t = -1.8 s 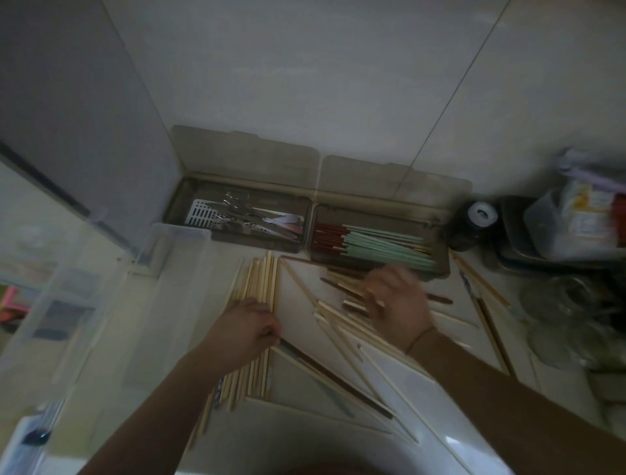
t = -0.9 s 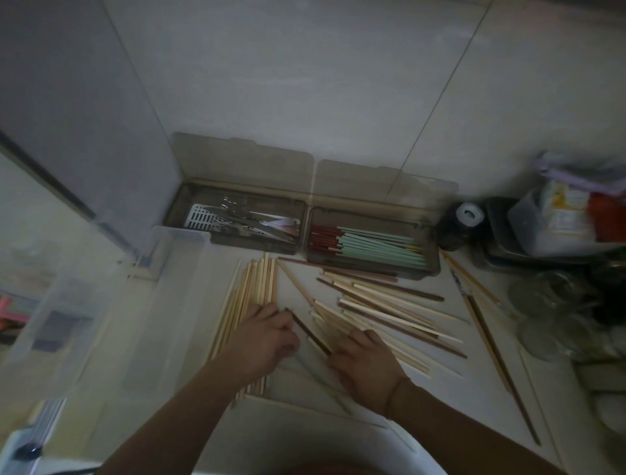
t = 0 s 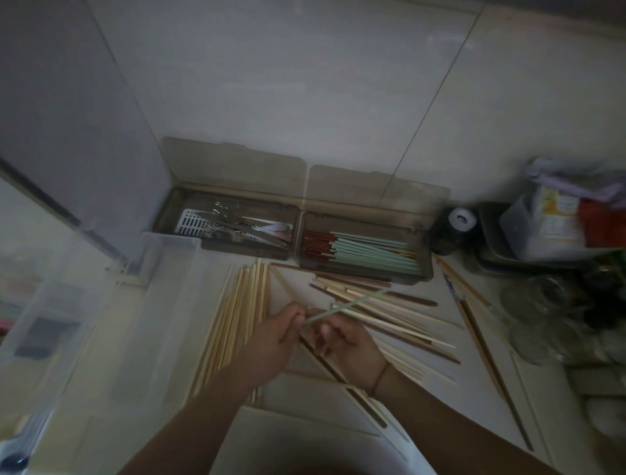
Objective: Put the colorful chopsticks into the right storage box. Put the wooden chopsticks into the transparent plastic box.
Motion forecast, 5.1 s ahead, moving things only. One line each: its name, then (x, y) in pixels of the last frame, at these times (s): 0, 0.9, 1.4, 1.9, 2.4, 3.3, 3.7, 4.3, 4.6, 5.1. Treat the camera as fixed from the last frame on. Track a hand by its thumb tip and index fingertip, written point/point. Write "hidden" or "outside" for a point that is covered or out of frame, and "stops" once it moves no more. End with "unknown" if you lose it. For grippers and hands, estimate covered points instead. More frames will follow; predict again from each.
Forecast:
mint green chopstick: (347, 306) (369, 254) hidden hidden hidden hidden hidden hidden hidden hidden
transparent plastic box with hinged lid: (154, 323) (154, 323) (154, 323) (154, 323) (154, 323) (128, 327) (146, 323) (154, 324) (148, 321) (178, 327)
light wooden chopstick: (393, 399) (393, 399) (391, 398) (395, 395) (295, 341) (215, 335) (191, 333) stops
light wooden chopstick: (308, 378) (308, 378) (308, 378) (308, 378) (308, 378) (308, 378) (298, 377) (225, 318) (145, 310) (165, 335)
left hand: (303, 315)/(305, 327) (267, 323)/(269, 321) (266, 343)/(265, 327) (250, 355)/(249, 338) (150, 362)/(160, 352) (85, 257)/(100, 238) (109, 249)/(125, 236) (80, 251)/(112, 238) (60, 257)/(109, 239) (71, 260)/(107, 246)
right hand: (320, 322)/(310, 317) (407, 263)/(400, 265) (384, 386)/(383, 383) (397, 402)/(403, 416) (295, 345)/(290, 344) (112, 341)/(131, 317) (282, 372)/(287, 360) (197, 325)/(196, 316) (119, 336)/(138, 307) (161, 336)/(162, 323)

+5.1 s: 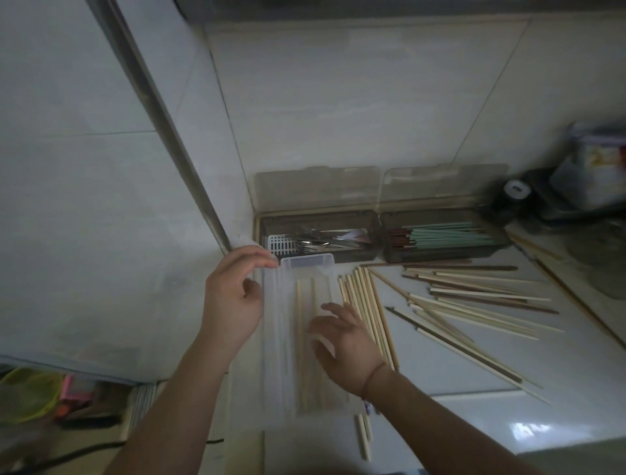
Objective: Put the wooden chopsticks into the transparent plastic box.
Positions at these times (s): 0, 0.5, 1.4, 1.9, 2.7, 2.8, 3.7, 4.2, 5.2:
light wooden chopstick: (460, 395) (460, 395) (304, 323) (306, 338) (305, 348) stops
light wooden chopstick: hidden hidden hidden hidden (392, 331) (395, 328) (434, 327) (317, 320) (314, 344)
left hand: (245, 285)/(274, 266) (263, 271)/(276, 261) (266, 273)/(283, 262) (262, 271)/(272, 263) (285, 273)/(300, 261) (285, 273)/(300, 261) (277, 272)/(290, 262) (275, 267)/(286, 259) (259, 296)/(292, 261)
right hand: (316, 341)/(308, 331) (463, 405)/(460, 398) (311, 327)/(297, 313) (311, 371)/(309, 354) (398, 364)/(393, 355) (401, 358)/(400, 357) (421, 324)/(415, 330) (323, 321)/(300, 314) (395, 332)/(394, 337)

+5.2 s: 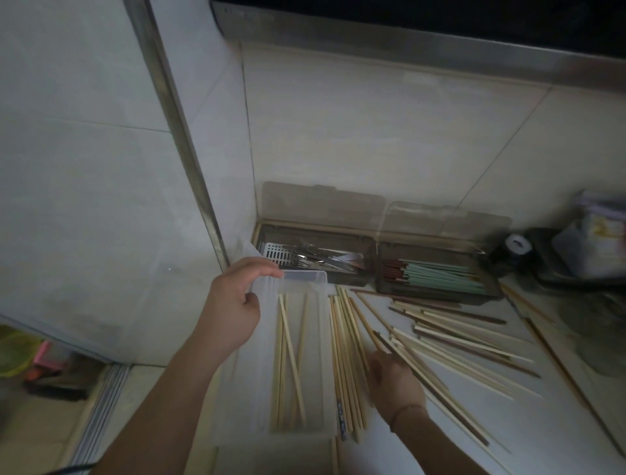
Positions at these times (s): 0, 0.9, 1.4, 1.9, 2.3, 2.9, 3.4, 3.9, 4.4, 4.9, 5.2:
transparent plastic box with hinged lid: (297, 356) (293, 357) (297, 356) (296, 356) (293, 356) (283, 352) (290, 351) stops
light wooden chopstick: hidden hidden (356, 387) (361, 374) (371, 375) (275, 358) (274, 360) (274, 360) hidden hidden hidden
light wooden chopstick: hidden hidden hidden hidden hidden hidden (357, 370) (371, 389) (283, 352) (282, 359) (282, 359)
left hand: (242, 302)/(281, 274) (232, 305)/(274, 276) (233, 305)/(273, 277) (232, 304)/(273, 276) (230, 305)/(271, 277) (228, 306)/(270, 285) stops
right hand: (371, 363)/(369, 368) (358, 370)/(348, 361) (353, 388)/(357, 388) (354, 373)/(355, 367) (369, 345)/(368, 342) (279, 368)/(276, 344) (346, 375)/(353, 370) (372, 360)/(366, 349) (284, 358)/(278, 337) (355, 351)/(352, 349) (354, 367)/(357, 367)

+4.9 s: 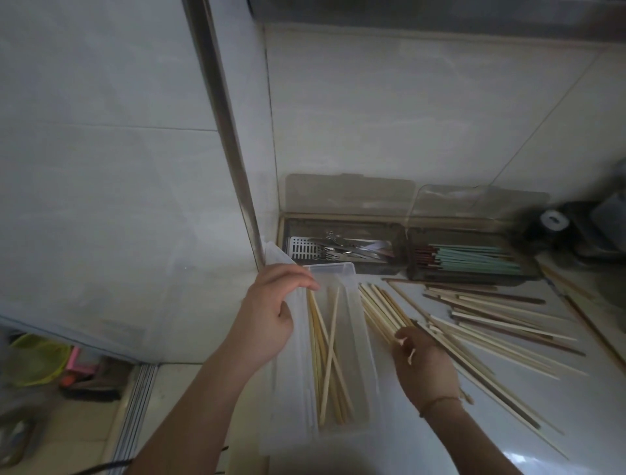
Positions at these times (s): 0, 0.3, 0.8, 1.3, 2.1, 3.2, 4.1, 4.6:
light wooden chopstick: hidden hidden (408, 356) (423, 373) (331, 353) hidden hidden hidden
light wooden chopstick: hidden hidden hidden hidden hidden (426, 346) (349, 338) (338, 356)
wooden chopstick with blue patterned end: hidden hidden (398, 369) (399, 390) stops
right hand: (398, 342)/(395, 341) (397, 358)/(398, 358) (398, 363)/(399, 361) (411, 364)/(414, 368) (321, 350)/(317, 332) (421, 347)/(416, 346) (343, 335)/(330, 319) (376, 326)/(370, 322)

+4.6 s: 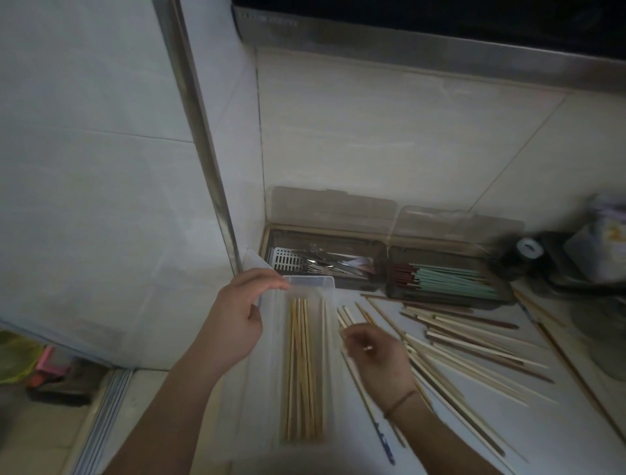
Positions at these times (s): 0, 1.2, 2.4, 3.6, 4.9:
wooden chopstick with blue patterned end: (368, 406) (326, 366) hidden (327, 367) (327, 367)
tan wooden chopstick: (400, 371) (400, 371) (320, 324) (321, 365) (321, 365)
right hand: (347, 341)/(340, 337) (315, 378)/(303, 364) (319, 346)/(306, 330) (378, 372)/(377, 359) (359, 344)/(358, 333)

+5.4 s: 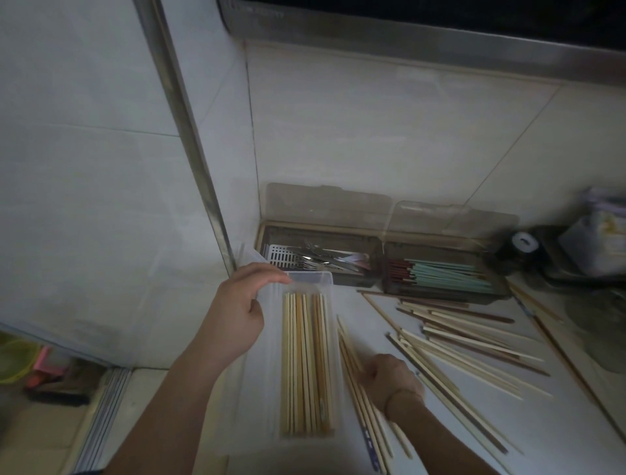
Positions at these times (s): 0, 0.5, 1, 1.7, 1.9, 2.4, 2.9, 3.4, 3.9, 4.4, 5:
light wooden chopstick: (378, 392) (311, 336) hidden hidden hidden hidden hidden hidden hidden hidden hidden
light wooden chopstick: hidden hidden hidden (363, 396) (361, 397) (394, 300) (305, 343) hidden hidden hidden hidden
light wooden chopstick: hidden hidden hidden hidden hidden (357, 400) (357, 400) (357, 400) (368, 407) (336, 325) (301, 363)
right hand: (358, 366)/(362, 370) (312, 345)/(297, 322) (335, 354)/(327, 352) (355, 377)/(360, 381) (355, 379)/(359, 384) (388, 305)/(380, 307) (302, 360)/(286, 334) (356, 341)/(351, 334) (364, 377)/(364, 355) (334, 318)/(333, 308) (307, 350)/(292, 343)

